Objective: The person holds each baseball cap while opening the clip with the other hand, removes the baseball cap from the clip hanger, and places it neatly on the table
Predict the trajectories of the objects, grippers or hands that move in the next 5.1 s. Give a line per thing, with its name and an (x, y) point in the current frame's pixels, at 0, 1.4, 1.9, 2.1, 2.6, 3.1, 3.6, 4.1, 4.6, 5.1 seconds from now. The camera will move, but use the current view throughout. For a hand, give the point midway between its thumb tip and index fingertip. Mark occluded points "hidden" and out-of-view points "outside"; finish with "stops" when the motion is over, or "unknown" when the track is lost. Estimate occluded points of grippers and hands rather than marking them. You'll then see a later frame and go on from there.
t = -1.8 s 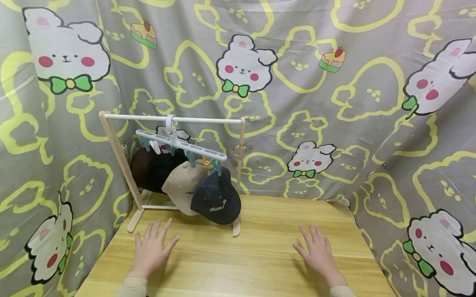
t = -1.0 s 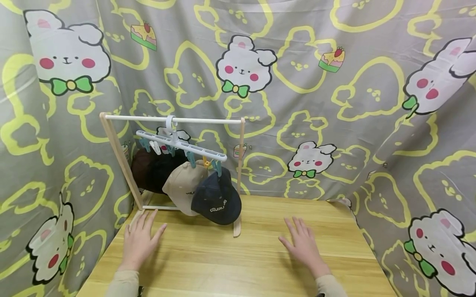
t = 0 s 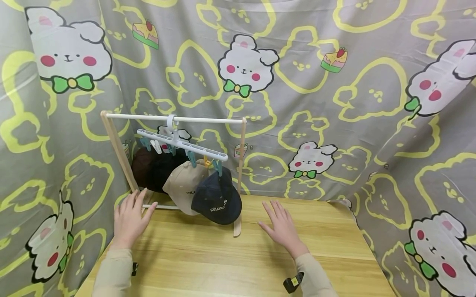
wooden rack with white rails: (180, 119) (180, 119) (180, 119) (180, 119) (180, 119) (180, 118) (180, 119) (182, 119) (190, 120) (202, 120)
light blue clip hanger: (178, 143) (178, 143) (178, 143) (178, 143) (178, 143) (179, 143) (179, 144) (181, 144) (190, 145) (200, 146)
navy baseball cap: (216, 199) (216, 199) (216, 199) (216, 199) (216, 199) (217, 199) (217, 199) (218, 199) (225, 200) (234, 201)
beige baseball cap: (182, 186) (182, 186) (182, 186) (182, 186) (182, 186) (183, 186) (183, 187) (184, 188) (192, 187) (201, 188)
black baseball cap: (160, 172) (160, 172) (160, 172) (160, 172) (160, 172) (160, 171) (159, 171) (160, 172) (168, 172) (177, 172)
brown baseball cap: (141, 167) (141, 167) (141, 167) (141, 167) (141, 167) (142, 166) (142, 166) (142, 167) (149, 168) (157, 169)
left hand: (149, 198) (135, 152) (130, 137) (129, 130) (134, 118) (141, 116) (142, 116) (143, 118) (151, 119) (163, 121)
right hand: (262, 214) (243, 174) (236, 155) (231, 147) (222, 128) (216, 122) (215, 125) (217, 125) (227, 126) (239, 127)

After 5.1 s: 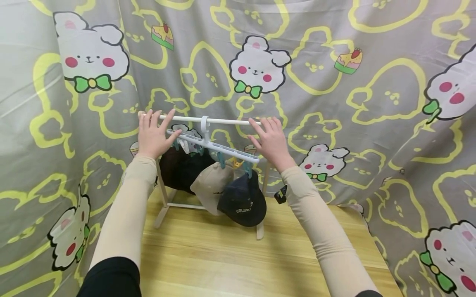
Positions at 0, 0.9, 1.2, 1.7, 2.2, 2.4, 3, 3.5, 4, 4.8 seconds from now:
wooden rack with white rails: (213, 120) (233, 122) (240, 123) (252, 124) (265, 126) (269, 126) (276, 126) stops
light blue clip hanger: (210, 145) (231, 147) (238, 148) (249, 150) (262, 152) (267, 152) stops
navy baseball cap: (242, 200) (261, 203) (266, 204) (277, 208) (290, 212) (295, 213) (295, 212) (295, 209) (295, 208) (293, 212)
beige baseball cap: (210, 187) (229, 189) (234, 190) (244, 193) (257, 196) (261, 195) (263, 193) (264, 191) (263, 191) (260, 194)
black baseball cap: (188, 171) (207, 173) (213, 174) (224, 177) (236, 180) (240, 179) (242, 177) (243, 174) (243, 174) (240, 177)
brown baseball cap: (169, 167) (185, 169) (191, 171) (200, 175) (210, 175) (213, 174) (220, 171) stops
left hand: (176, 120) (196, 124) (202, 125) (213, 128) (225, 129) (230, 129) (240, 130) stops
right hand: (249, 127) (272, 128) (280, 129) (292, 131) (307, 132) (312, 132) (323, 132) stops

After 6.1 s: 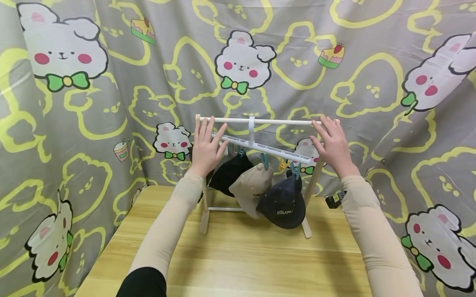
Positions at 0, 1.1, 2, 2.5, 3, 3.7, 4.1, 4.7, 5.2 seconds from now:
navy baseball cap: (283, 204) (283, 204) (283, 204) (283, 204) (283, 204) (291, 206) (292, 207) (292, 208) (288, 210)
left hand: (226, 133) (237, 150) (258, 166) (272, 174) (278, 181) (280, 185) (282, 191) (283, 204) (275, 206)
right hand: (315, 130) (308, 143) (301, 148) (300, 150) (298, 152) stops

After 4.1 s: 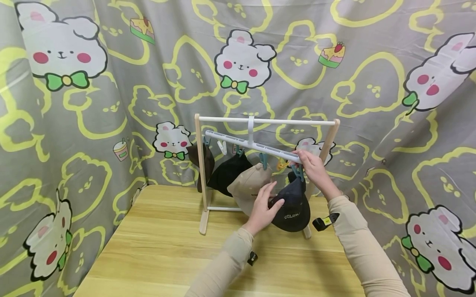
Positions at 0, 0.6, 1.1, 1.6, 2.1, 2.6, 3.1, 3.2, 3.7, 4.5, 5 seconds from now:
navy baseball cap: (291, 207) (291, 208) (287, 210) (276, 211) (270, 210) (268, 208) (267, 205) (267, 205) (264, 201) stops
left hand: (281, 191) (282, 205) (275, 206) (263, 204) (257, 200) (257, 202) (256, 198) (255, 197) (255, 194) stops

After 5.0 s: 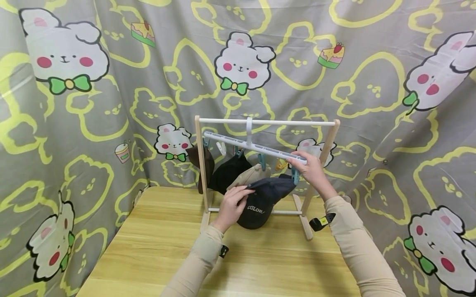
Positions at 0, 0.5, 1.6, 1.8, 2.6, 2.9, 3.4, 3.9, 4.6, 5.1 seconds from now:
navy baseball cap: (262, 200) (261, 200) (258, 201) (259, 201) (255, 201) (254, 201) (251, 203) (246, 204) (238, 208) (234, 211)
left hand: (251, 195) (250, 196) (248, 196) (248, 196) (245, 195) (244, 196) (241, 197) (234, 198) (226, 202) (222, 204)

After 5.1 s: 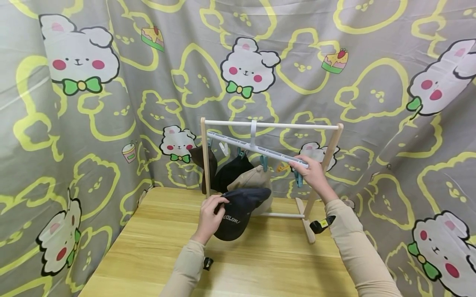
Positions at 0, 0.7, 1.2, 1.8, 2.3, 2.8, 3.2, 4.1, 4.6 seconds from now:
navy baseball cap: (237, 211) (228, 213) (221, 217) (211, 220) (203, 221) (197, 222) (191, 225) (173, 231) (166, 232)
left hand: (225, 204) (216, 207) (209, 211) (201, 214) (191, 215) (186, 216) (180, 218) (161, 220) (156, 220)

